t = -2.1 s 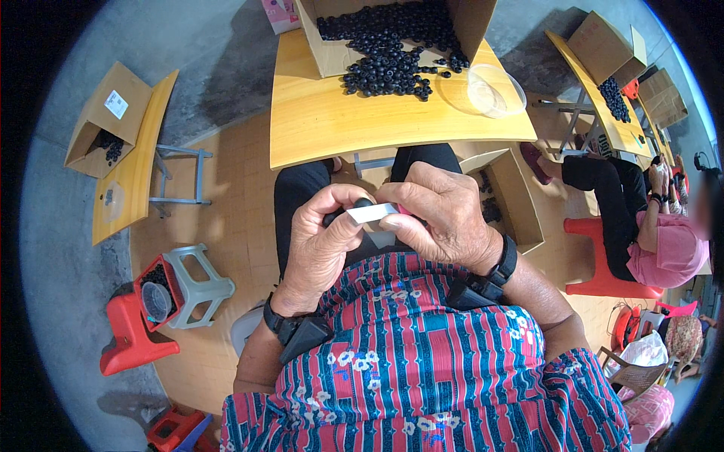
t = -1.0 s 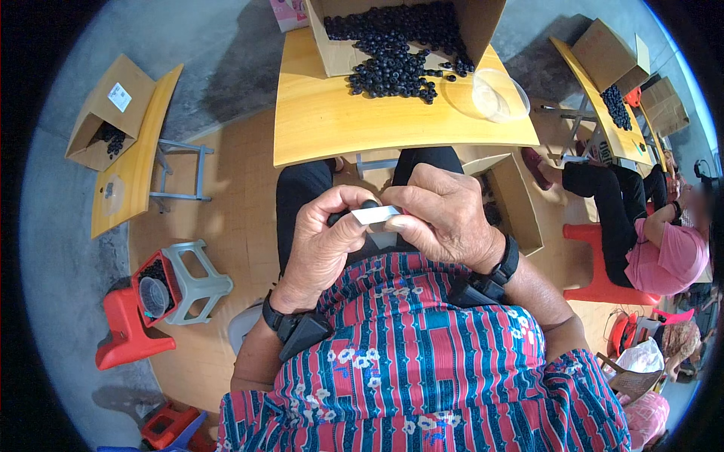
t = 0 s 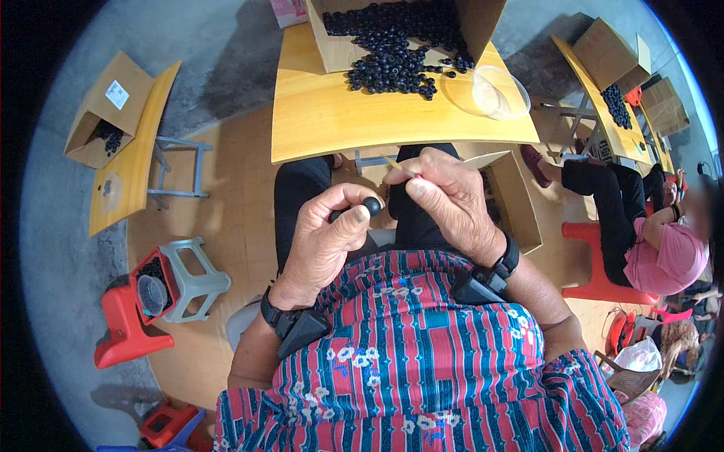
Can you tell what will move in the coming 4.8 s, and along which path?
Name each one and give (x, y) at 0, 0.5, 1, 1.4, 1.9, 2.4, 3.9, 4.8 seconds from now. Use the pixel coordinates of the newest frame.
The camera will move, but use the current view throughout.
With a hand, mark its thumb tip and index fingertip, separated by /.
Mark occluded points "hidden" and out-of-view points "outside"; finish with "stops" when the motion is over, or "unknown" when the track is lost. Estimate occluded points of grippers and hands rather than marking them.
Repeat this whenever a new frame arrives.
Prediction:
small knife with pink handle: (400, 168) (391, 209) (389, 210) (390, 210) (389, 212) (390, 212) (410, 196) (552, 195)
black round plastic caps: (370, 207) (367, 201) (365, 203) (368, 203) (368, 205) (368, 206) hidden (499, 189)
left hand: (364, 209)/(373, 204) (358, 206)/(371, 198) (358, 209)/(371, 201) (359, 212)/(371, 203) (360, 213)/(372, 205) (361, 214)/(374, 207) (372, 192)/(383, 181) (499, 172)/(505, 178)
right hand: (405, 186)/(399, 183) (393, 219)/(399, 202) (393, 221)/(400, 202) (393, 222)/(400, 203) (395, 222)/(398, 205) (395, 222)/(401, 204) (397, 205)/(390, 180) (532, 183)/(539, 173)

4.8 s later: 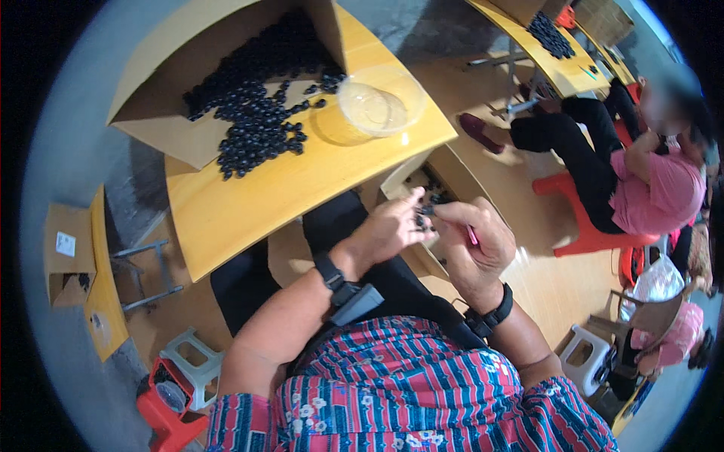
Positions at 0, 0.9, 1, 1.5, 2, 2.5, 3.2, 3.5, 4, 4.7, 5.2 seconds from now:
small knife with pink handle: (471, 234) (372, 232) (369, 231) (351, 234) (342, 244) (337, 250) (282, 296) (290, 300) (288, 299) (269, 326) (265, 330)
black round plastic cap: hidden hidden hidden (247, 187) (249, 188) (250, 200) (272, 305) (275, 309) (269, 308) (250, 315) (249, 318)
left hand: (416, 196)/(431, 194) (255, 177)/(241, 150) (257, 176)/(240, 149) (265, 193)/(247, 163) (259, 198)/(247, 182) (258, 203)/(249, 195) (253, 306)/(276, 289) (258, 314)/(280, 295) (255, 310)/(275, 288) (244, 328)/(251, 300) (242, 332)/(248, 306)
right hand: (441, 224)/(443, 212) (358, 234)/(351, 224) (353, 235)/(350, 225) (342, 240)/(333, 234) (332, 253)/(324, 245) (329, 258)/(321, 251) (276, 317)/(257, 297) (278, 327)/(270, 302) (272, 327)/(271, 306) (275, 338)/(280, 318) (270, 342)/(273, 320)

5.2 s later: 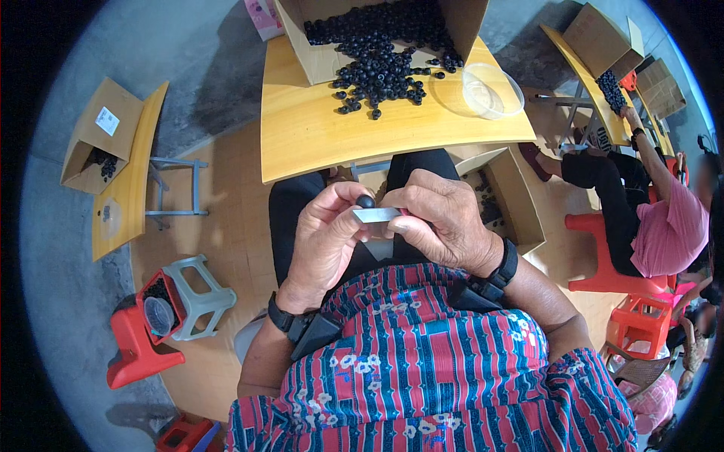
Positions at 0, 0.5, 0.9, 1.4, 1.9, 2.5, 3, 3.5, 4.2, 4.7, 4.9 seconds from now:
small knife with pink handle: (385, 215) (382, 215) (382, 215) (382, 216) (397, 169) (396, 212) (385, 212) (381, 213) (380, 207) (384, 215) (384, 213)
left hand: (355, 212)/(363, 194) (357, 215)/(367, 199) (359, 216)/(367, 201) (360, 218)/(366, 203) (361, 218)/(369, 210) (361, 212)/(368, 205) stops
right hand: (390, 226)/(396, 209) (387, 228)/(394, 210) (386, 230)/(394, 212) (387, 229)/(393, 211) (402, 184)/(405, 176) (383, 227)/(375, 191) (389, 221)/(390, 203) stops

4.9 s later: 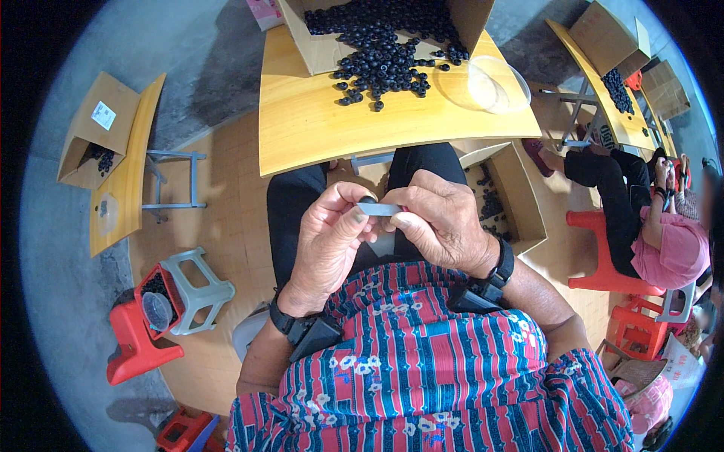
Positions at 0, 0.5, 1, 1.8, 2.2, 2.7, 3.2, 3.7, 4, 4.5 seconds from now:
small knife with pink handle: (387, 210) (386, 212) (410, 195) (401, 210) (401, 209) (383, 207) (383, 206) (383, 207) (397, 182) (401, 184)
left hand: (358, 209)/(367, 200) (360, 211)/(370, 202) (363, 206)/(370, 200) (362, 203)/(371, 197) (361, 199)/(372, 193) (354, 205)/(363, 190) (356, 206)/(368, 192) (356, 209)/(368, 197) (362, 208)/(370, 199) (375, 212)/(376, 197)
right hand: (394, 217)/(393, 203) (394, 218)/(396, 207) (385, 216)/(381, 185) (390, 217)/(380, 189) (389, 215)/(379, 186) (387, 219)/(389, 196) (388, 219)/(391, 196) (389, 215)/(392, 198) (400, 198)/(400, 188) (378, 202)/(388, 215)

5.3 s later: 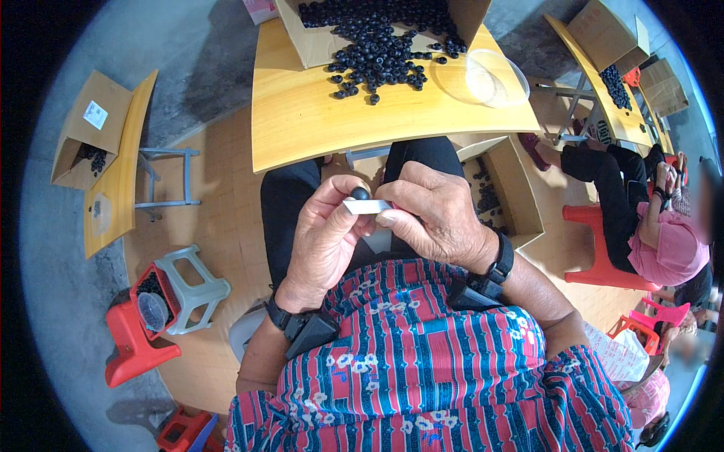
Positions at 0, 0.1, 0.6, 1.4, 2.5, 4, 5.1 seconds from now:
small knife with pink handle: (376, 207) (376, 205) (375, 203) (374, 205) (407, 192) (442, 164) (423, 163)
black round plastic cap: (373, 99) (373, 99) (373, 99) (373, 99) (373, 99) (373, 99) (372, 115)
left hand: (347, 202)/(361, 188) (348, 204)/(361, 189) (350, 203)/(360, 188) (349, 208)/(360, 190) (352, 200)/(362, 190) (373, 111)/(360, 99) (359, 108)/(349, 106)
right hand: (380, 219)/(388, 202) (381, 218)/(391, 203) (382, 215)/(385, 195) (382, 216)/(389, 201) (382, 203)/(376, 177) (424, 167)/(422, 148) (410, 171)/(406, 158)

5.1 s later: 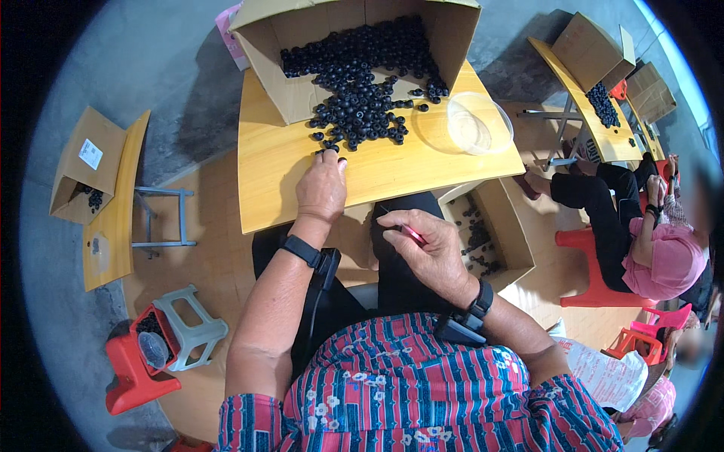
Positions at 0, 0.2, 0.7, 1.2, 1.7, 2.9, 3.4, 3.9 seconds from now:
small knife with pink handle: (403, 228) (419, 223) (384, 247) (373, 265) (353, 283) (353, 281) stops
black round plastic cap: (354, 175) (354, 178) (355, 264) (339, 276) (333, 280) stops
left hand: (343, 163)/(333, 161) (348, 179)/(344, 180) (338, 258)/(363, 248) (329, 270)/(346, 261) (320, 280)/(343, 272) (321, 284)/(341, 273) (322, 280)/(341, 270) (325, 278)/(341, 270)
right hand: (390, 236)/(385, 223) (396, 231)/(393, 214) (359, 279)/(351, 252) (356, 296)/(358, 263) (363, 295)/(362, 274) stops

